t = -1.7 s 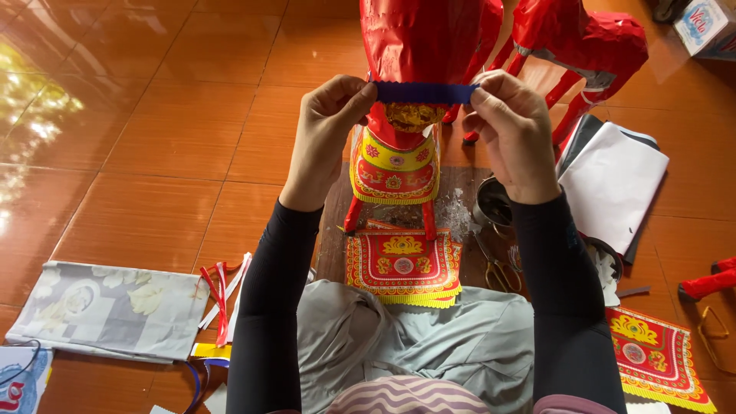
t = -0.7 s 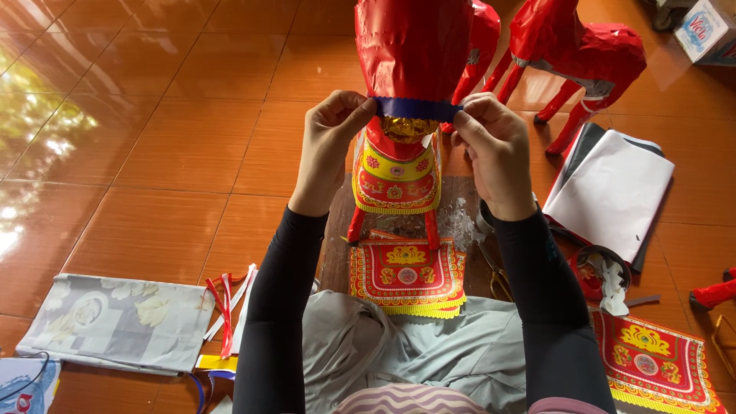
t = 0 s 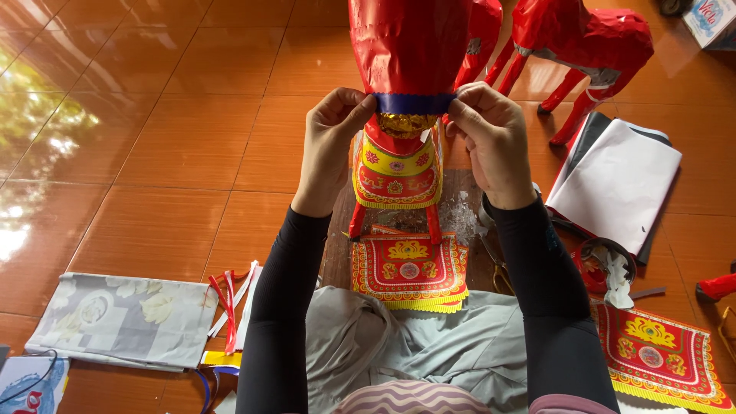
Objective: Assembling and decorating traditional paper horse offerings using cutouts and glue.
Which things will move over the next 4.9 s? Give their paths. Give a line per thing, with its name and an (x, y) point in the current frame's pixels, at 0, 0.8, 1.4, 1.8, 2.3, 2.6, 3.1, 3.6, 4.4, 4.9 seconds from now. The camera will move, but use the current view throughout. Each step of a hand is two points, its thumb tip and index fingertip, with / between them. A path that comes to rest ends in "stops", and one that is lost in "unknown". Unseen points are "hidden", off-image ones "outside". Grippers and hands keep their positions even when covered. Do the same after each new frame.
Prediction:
red paper horse with decorated saddle: (400, 140) (400, 140) (400, 140) (400, 140) (400, 140) (402, 121) (396, 117) (372, 149) (396, 188) (411, 187)
left hand: (369, 102)/(369, 105) (363, 100)/(360, 102) (354, 135)/(358, 103) (335, 137)/(343, 105) (277, 255)/(269, 243) (292, 283)/(289, 275) (301, 280)/(295, 274) (293, 264)/(286, 254) (329, 269)/(330, 265) (325, 267)/(306, 249)
right hand: (454, 104)/(453, 104) (450, 103)/(455, 104) (447, 129)/(446, 97) (470, 139)/(469, 123) (360, 226)/(360, 218) (345, 203)/(359, 201) (363, 192)/(367, 189) (400, 244)/(397, 226) (440, 252)/(443, 242) (434, 271)/(440, 255)

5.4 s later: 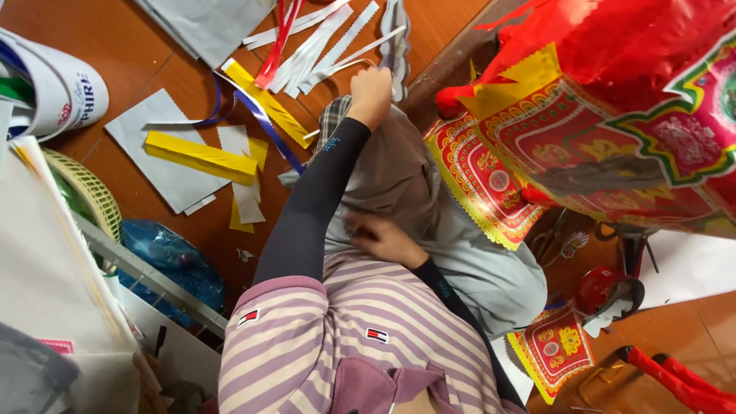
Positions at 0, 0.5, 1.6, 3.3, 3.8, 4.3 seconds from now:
thin white paper strips: (362, 52) (362, 52) (550, 195) outside outside outside
left hand: (386, 89)/(385, 83) (310, 63)/(307, 48) (583, 217)/(604, 221) outside unknown
right hand: (354, 243)/(346, 216) (345, 239)/(333, 213) (613, 196)/(611, 174) outside outside outside

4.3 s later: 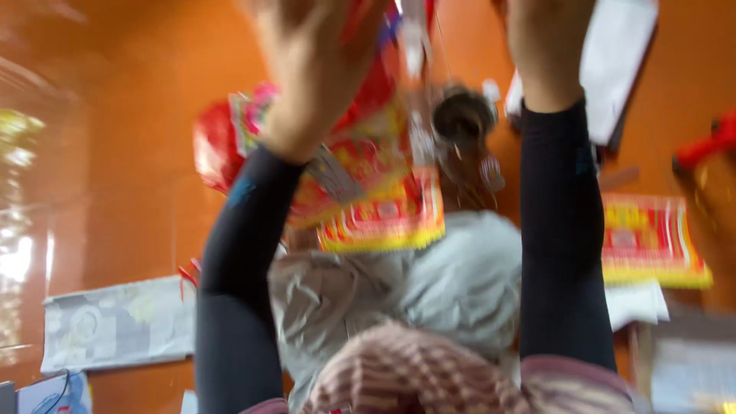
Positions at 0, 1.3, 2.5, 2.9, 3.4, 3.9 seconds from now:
small colorful paper cutout: (492, 174) (483, 135) (429, 102) (433, 102) (430, 130) (365, 145)
right hand: outside/(518, 5) (484, 143)/(486, 145) (420, 108)/(423, 109) (427, 112)/(427, 103) (448, 141)/(436, 128) (411, 160)/(409, 142)

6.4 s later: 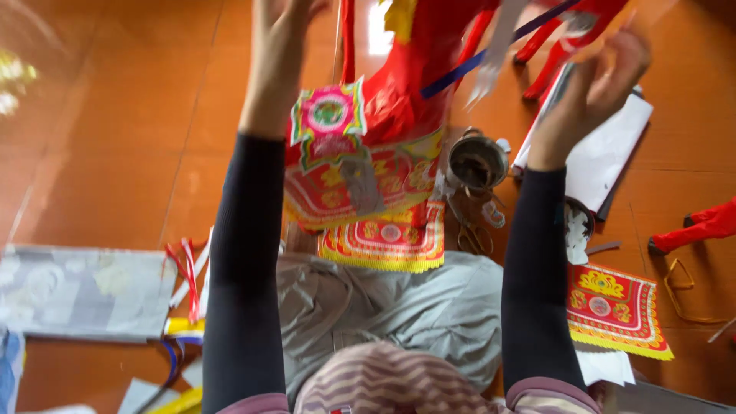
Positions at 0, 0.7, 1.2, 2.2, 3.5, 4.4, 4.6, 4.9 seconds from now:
red paper horse with decorated saddle: (379, 121) (378, 156) (379, 148) (335, 166) (391, 127) (443, 155) stops
red and yellow paper saddle panel: (388, 236) (388, 236) (388, 236) (388, 236) (388, 236) (399, 235) (408, 243) (408, 243)
right hand: (571, 62)/(584, 47) (412, 230)/(411, 219) (416, 239)/(419, 230) (409, 215)/(410, 215) (416, 217)/(431, 200) (440, 262)/(438, 259) (486, 267)/(487, 264) (550, 281)/(554, 286)

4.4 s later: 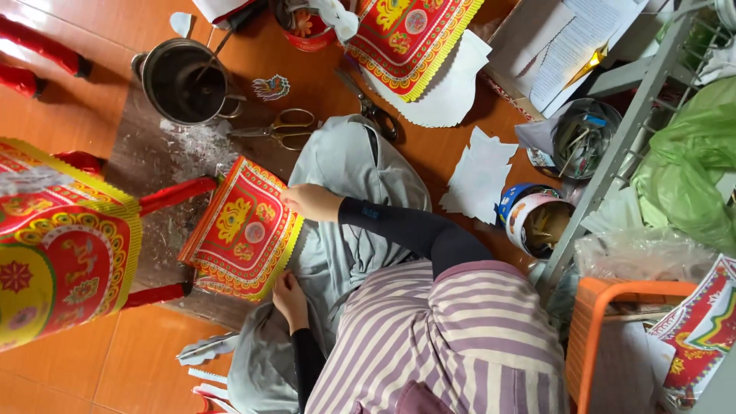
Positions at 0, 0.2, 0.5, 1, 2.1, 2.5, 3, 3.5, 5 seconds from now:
red paper horse with decorated saddle: (57, 247) (57, 247) (57, 247) (57, 247) (57, 247) (57, 247) (41, 286) (48, 281) (48, 281)
round red tin of cutouts: (311, 20) (311, 20) (311, 20) (311, 20) (311, 20) (311, 20) (311, 20) (311, 20) (319, 63)
red and yellow paper saddle panel: (244, 228) (254, 225) (254, 225) (252, 196) (267, 232) stops
left hand: (289, 272)/(289, 270) (293, 272)/(292, 269) (296, 271)/(295, 268) (220, 336)/(221, 332) outside outside outside outside (307, 281)/(306, 282)
right hand: (284, 204)/(282, 202) (302, 165)/(299, 162) (341, 103)/(348, 103) (272, 156)/(262, 149) (278, 128)/(263, 114) (339, 114)/(327, 96) (343, 73)/(336, 54) (447, 81)/(449, 68) (341, 77)/(339, 71)

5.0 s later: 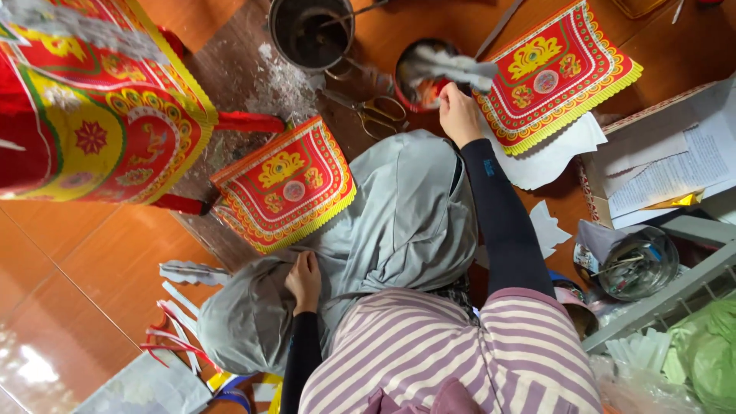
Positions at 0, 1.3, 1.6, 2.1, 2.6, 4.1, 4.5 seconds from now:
round red tin of cutouts: (427, 76) (453, 98) stops
white butterfly-shaped paper cutout: hidden (320, 244) (318, 243) (318, 242) (315, 239) (385, 194) (321, 261)
left hand: (312, 252)/(310, 252) (304, 240)/(315, 231) (311, 248)/(310, 231) (311, 248)/(308, 232) (299, 245)/(294, 238) (349, 263)/(353, 250) (317, 265)/(320, 249)
right hand: (441, 99)/(442, 94) (329, 259)/(325, 252) (322, 243)/(325, 236) (321, 239)/(323, 236) (325, 227)/(331, 229) (382, 191)/(382, 179) (317, 272)/(302, 243)

